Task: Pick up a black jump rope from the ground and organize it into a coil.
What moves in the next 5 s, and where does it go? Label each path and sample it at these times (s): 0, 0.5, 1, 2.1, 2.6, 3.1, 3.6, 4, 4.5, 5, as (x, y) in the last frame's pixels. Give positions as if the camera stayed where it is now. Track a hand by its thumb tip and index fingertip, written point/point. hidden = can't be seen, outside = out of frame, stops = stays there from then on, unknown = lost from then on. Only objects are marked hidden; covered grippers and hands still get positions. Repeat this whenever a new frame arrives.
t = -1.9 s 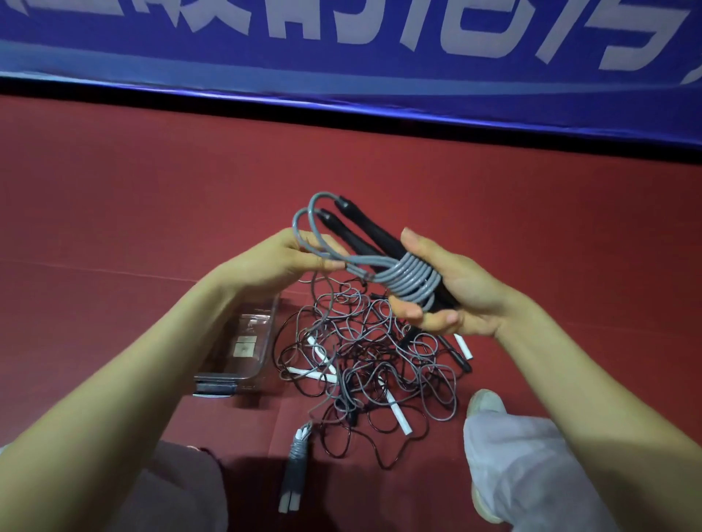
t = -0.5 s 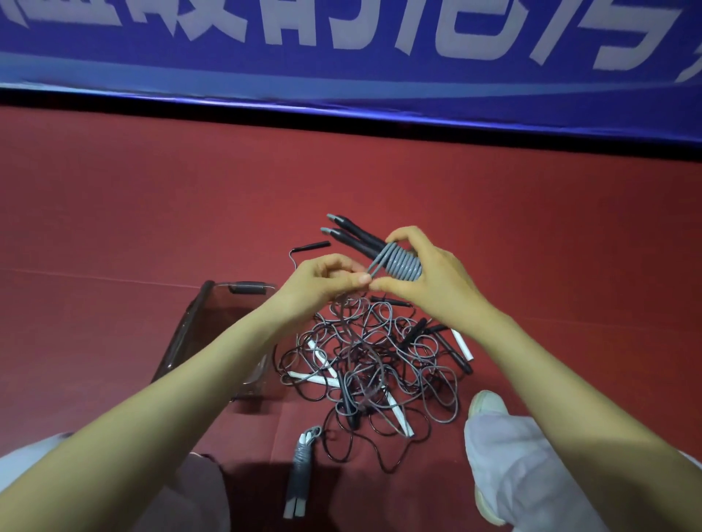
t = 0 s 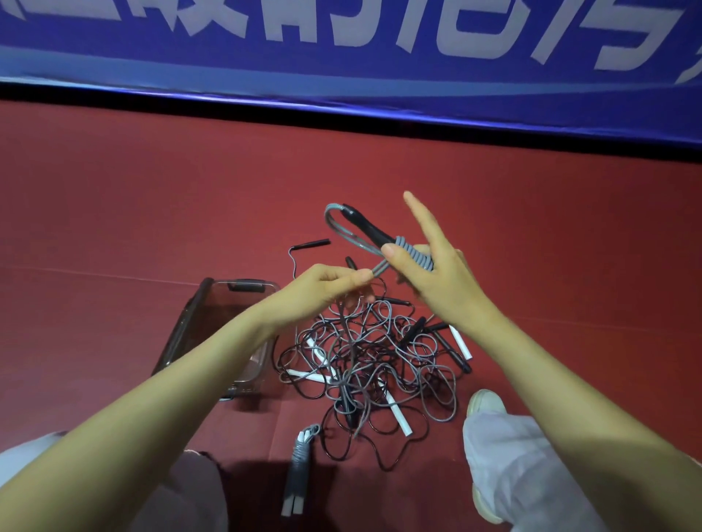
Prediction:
gray jump rope with black handles: (397, 250) (384, 293) (390, 273) (394, 237) (381, 248) (375, 263) (395, 258) (408, 235) (405, 244) (392, 290)
left hand: (375, 270)/(374, 300) (341, 287)/(334, 274) (380, 262)/(371, 264) (363, 226)/(356, 245) (371, 270)/(378, 241) (369, 259)/(361, 270) (358, 266)/(366, 289) (345, 267)/(343, 270) (355, 264)/(368, 270) (376, 273)/(365, 303)
right hand: (386, 245)/(406, 187) (372, 267)/(355, 241) (373, 283)/(385, 227) (378, 243)/(408, 193) (362, 264)/(382, 223) (372, 240)/(369, 260) (390, 230)/(393, 251) (393, 227)/(411, 229) (407, 205)/(382, 237) (368, 293)/(401, 271)

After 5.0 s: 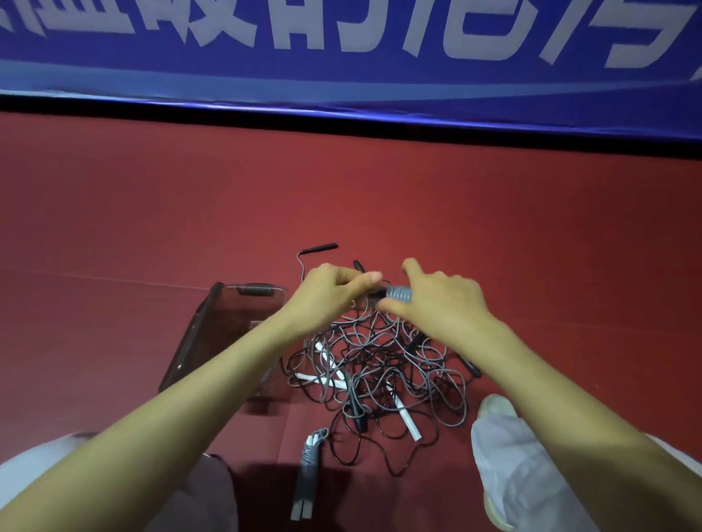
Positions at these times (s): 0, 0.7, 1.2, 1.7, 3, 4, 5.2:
gray jump rope with black handles: (398, 294) (403, 261) (410, 256) (413, 248) (394, 314) (411, 247) (395, 274)
left hand: (382, 277)/(372, 307) (368, 264)/(355, 269) (376, 265)/(392, 271) (375, 259)/(395, 265) (344, 282)/(351, 279) (380, 257)/(365, 275) (372, 267)/(382, 267)
right hand: (375, 297)/(407, 275) (383, 265)/(413, 223) (391, 264)/(413, 230) (390, 255)/(416, 233) (374, 282)/(377, 331) (393, 246)/(433, 219) (386, 247)/(386, 264)

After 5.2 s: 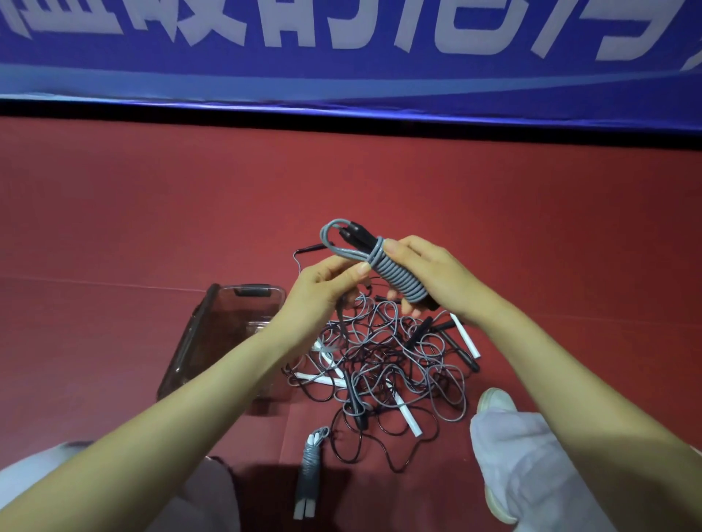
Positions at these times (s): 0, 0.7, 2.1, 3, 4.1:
gray jump rope with black handles: (392, 271) (411, 259) (393, 277) (405, 281) (401, 255)
left hand: (369, 265)/(379, 264) (379, 269)/(394, 288) (375, 263)/(367, 276) (370, 284)/(374, 302) (374, 262)/(370, 267)
right hand: (383, 244)/(383, 261) (394, 242)/(411, 189) (374, 279)/(399, 234) (386, 258)/(388, 228) (380, 255)/(410, 217)

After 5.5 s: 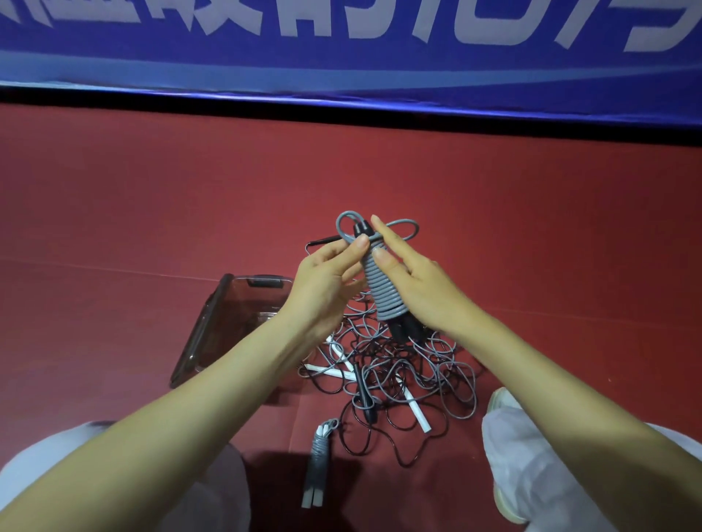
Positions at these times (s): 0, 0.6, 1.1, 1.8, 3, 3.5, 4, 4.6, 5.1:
gray jump rope with black handles: (384, 287) (376, 289) (367, 302) (380, 318) (368, 314) (389, 325) (403, 340) (385, 313) (381, 347)
left hand: (369, 241)/(374, 242) (375, 253)/(375, 240) (387, 261)/(382, 233) (395, 278)/(405, 250) (384, 276)/(380, 251) (403, 294)/(398, 277) (407, 315)/(410, 295) (382, 282)/(373, 272) (370, 366)/(371, 332)
right hand: (372, 251)/(366, 213) (406, 252)/(396, 238) (385, 249)/(394, 246) (386, 254)/(401, 249) (386, 257)/(395, 262) (415, 229)/(411, 238) (422, 233)/(419, 238) (386, 289)/(386, 265) (379, 363)/(383, 319)

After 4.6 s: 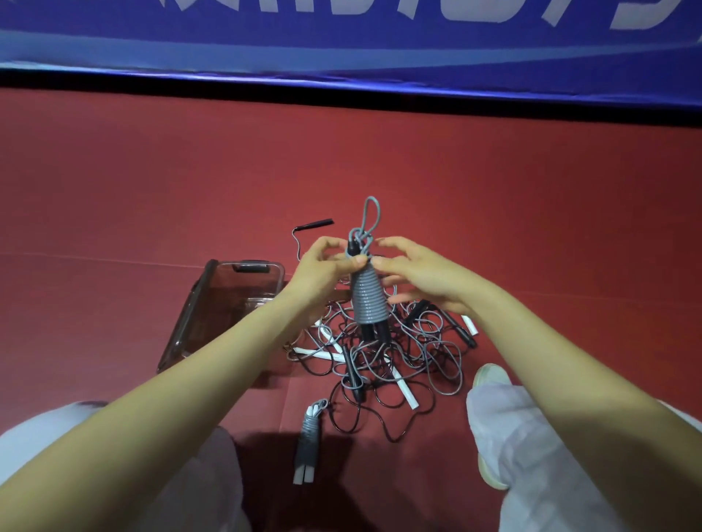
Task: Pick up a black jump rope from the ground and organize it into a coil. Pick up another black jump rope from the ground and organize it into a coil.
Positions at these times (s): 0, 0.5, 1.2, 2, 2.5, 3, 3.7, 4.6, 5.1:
gray jump rope with black handles: (369, 291) (366, 327) (333, 441) (325, 445) stops
tangled gray jump rope: (401, 338) (401, 338) (401, 338) (401, 338) (401, 338) (372, 319) (380, 321) (372, 309) (377, 297)
left hand: (365, 260)/(356, 250) (356, 344)/(356, 311) (304, 450)/(294, 430) (305, 444)/(295, 428) (349, 370)/(344, 360) (354, 380)/(360, 372) (345, 350)/(345, 336) (350, 349)/(357, 345) (371, 311)/(372, 312)
right hand: (369, 267)/(370, 244) (365, 341)/(368, 298) (333, 451)/(341, 418) (325, 446)/(336, 422) (404, 366)/(402, 358) (369, 364)/(365, 358) (397, 346)/(387, 330) (386, 321)/(387, 313) (384, 295)/(379, 296)

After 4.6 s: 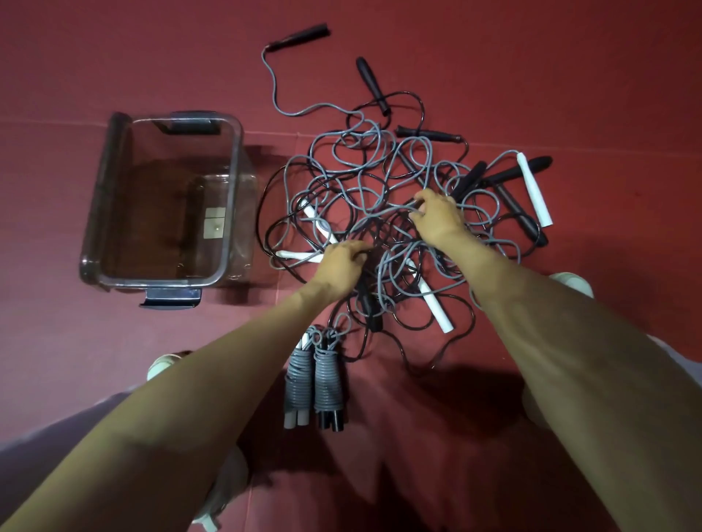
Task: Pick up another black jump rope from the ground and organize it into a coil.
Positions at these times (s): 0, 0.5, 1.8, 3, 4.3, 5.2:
tangled gray jump rope: (393, 219) (403, 197) (327, 184) (421, 181) (595, 189) (448, 213)
left hand: (357, 256)/(367, 248) (392, 213)/(393, 214) (247, 51)/(264, 62) (317, 258)/(371, 200) (385, 287)/(383, 259) (499, 185)/(463, 231)
right hand: (414, 210)/(415, 196) (420, 189)/(410, 191) (396, 301)/(384, 292) (421, 135)/(421, 203) unknown

